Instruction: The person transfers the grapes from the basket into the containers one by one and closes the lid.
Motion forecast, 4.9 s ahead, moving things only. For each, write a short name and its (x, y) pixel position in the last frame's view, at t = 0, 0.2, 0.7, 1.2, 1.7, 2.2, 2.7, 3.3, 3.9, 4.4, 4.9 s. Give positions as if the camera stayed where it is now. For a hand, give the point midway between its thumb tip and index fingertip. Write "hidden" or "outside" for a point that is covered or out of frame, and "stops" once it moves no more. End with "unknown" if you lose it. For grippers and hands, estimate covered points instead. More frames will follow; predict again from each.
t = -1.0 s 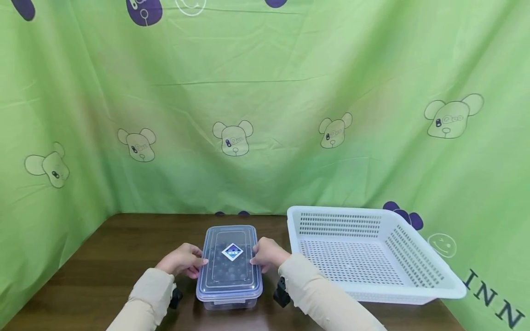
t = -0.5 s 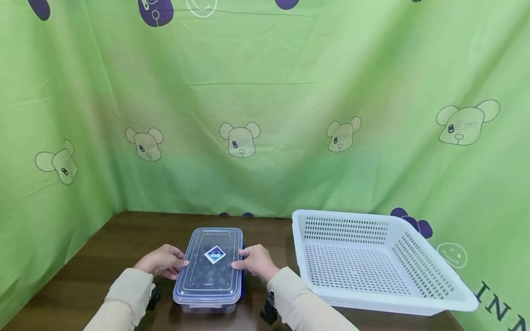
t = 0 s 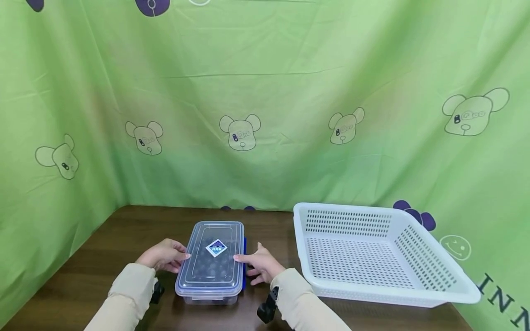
right hand: (262, 250) (260, 253) (255, 252) (254, 249) (254, 249) (253, 249) (252, 249) (250, 251) (252, 249) (251, 250) (251, 255)

